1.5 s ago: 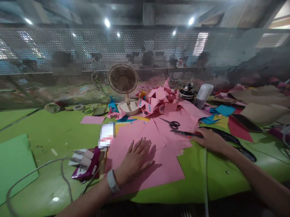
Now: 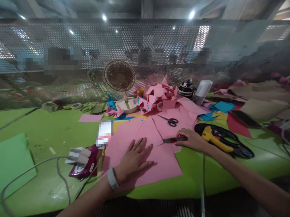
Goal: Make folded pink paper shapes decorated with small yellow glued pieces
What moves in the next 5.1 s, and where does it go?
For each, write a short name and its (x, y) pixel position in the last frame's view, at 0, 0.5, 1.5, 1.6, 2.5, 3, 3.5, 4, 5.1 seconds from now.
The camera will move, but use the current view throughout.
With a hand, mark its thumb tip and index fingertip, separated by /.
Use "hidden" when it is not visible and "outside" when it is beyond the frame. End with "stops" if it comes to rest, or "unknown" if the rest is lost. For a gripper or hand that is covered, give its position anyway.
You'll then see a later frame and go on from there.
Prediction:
black and red utility knife: (175, 140) (175, 141) (174, 145) (173, 145) (170, 146) (170, 146) (166, 147) (164, 149) (166, 146)
right hand: (176, 143)/(178, 139) (178, 144)/(178, 139) (175, 147)/(175, 143) (174, 147)/(174, 143) (173, 150)/(174, 145) (173, 150)/(173, 145) (168, 151)/(169, 147) (165, 153)/(165, 149) (168, 149)/(168, 145)

